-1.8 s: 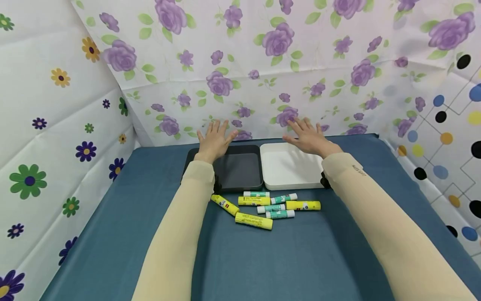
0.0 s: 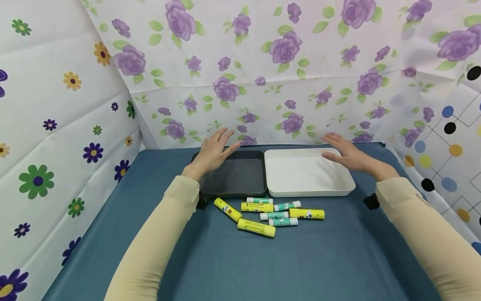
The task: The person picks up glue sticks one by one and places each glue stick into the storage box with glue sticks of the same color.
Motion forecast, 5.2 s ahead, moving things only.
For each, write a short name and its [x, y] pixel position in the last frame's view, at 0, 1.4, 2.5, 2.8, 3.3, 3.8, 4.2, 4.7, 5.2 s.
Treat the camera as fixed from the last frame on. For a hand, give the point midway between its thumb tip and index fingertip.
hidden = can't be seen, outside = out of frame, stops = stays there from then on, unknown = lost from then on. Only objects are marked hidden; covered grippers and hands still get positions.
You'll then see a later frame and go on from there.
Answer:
left hand: [234, 139] [244, 165] [256, 199] [258, 211] [260, 219] [258, 223] [258, 226] stops
right hand: [317, 146] [334, 154] [339, 158] [338, 161] [340, 165] stops

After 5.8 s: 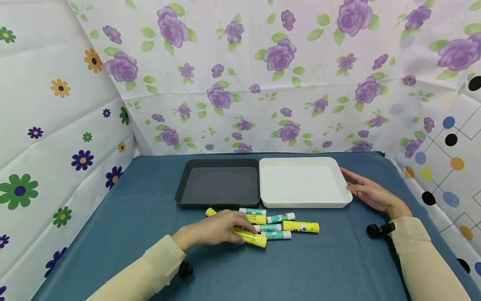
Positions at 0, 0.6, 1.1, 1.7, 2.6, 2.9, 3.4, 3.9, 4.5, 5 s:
yellow glue stick: [249, 237] [247, 215] [239, 186] [226, 173] stops
left hand: [249, 236] [246, 212] [238, 184] [226, 171] stops

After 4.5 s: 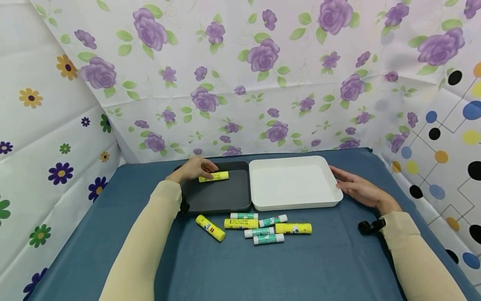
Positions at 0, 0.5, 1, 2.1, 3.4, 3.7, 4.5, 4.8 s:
left hand: [213, 172] [213, 173] [214, 174] [213, 172] [219, 175] [219, 180] [213, 194] [212, 202]

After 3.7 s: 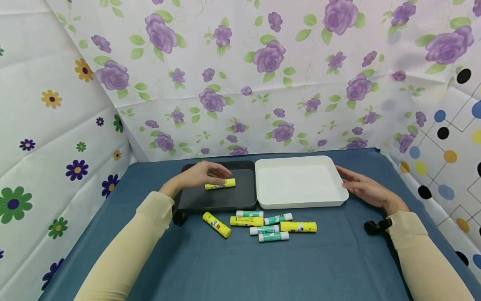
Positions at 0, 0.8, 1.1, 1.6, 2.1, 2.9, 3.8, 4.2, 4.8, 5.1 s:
yellow glue stick: [217, 225] [217, 225] [217, 225] [217, 225] [217, 225] [217, 225] [214, 229] [212, 233] [212, 231] [214, 224]
left hand: [226, 178] [220, 192] [218, 199] [217, 207] [217, 210] [218, 221] [215, 227] [215, 231] [215, 229] [216, 221]

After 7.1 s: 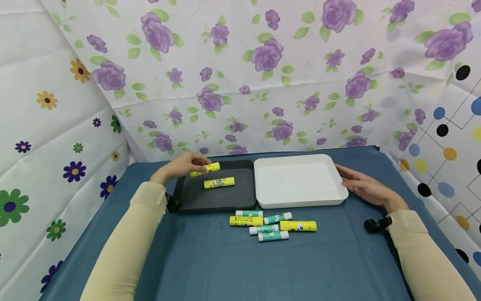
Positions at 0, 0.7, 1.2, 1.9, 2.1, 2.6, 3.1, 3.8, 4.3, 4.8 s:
yellow glue stick: [205, 169] [207, 168] [208, 172] [209, 174] [209, 174] [209, 176] [209, 178] stops
left hand: [208, 166] [209, 166] [209, 170] [209, 173] [209, 173] [210, 174] [209, 174] [211, 169] [216, 164] [225, 171]

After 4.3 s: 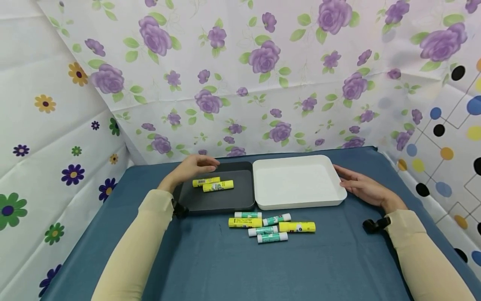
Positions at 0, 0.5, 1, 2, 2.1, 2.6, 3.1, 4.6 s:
green and white glue stick: [273, 237] [273, 237] [273, 237] [273, 237] [273, 237] [273, 237] [275, 247] [273, 210]
left hand: [215, 166] [223, 173] [237, 187] [261, 221] [262, 223] [265, 233] [268, 244] [264, 208]

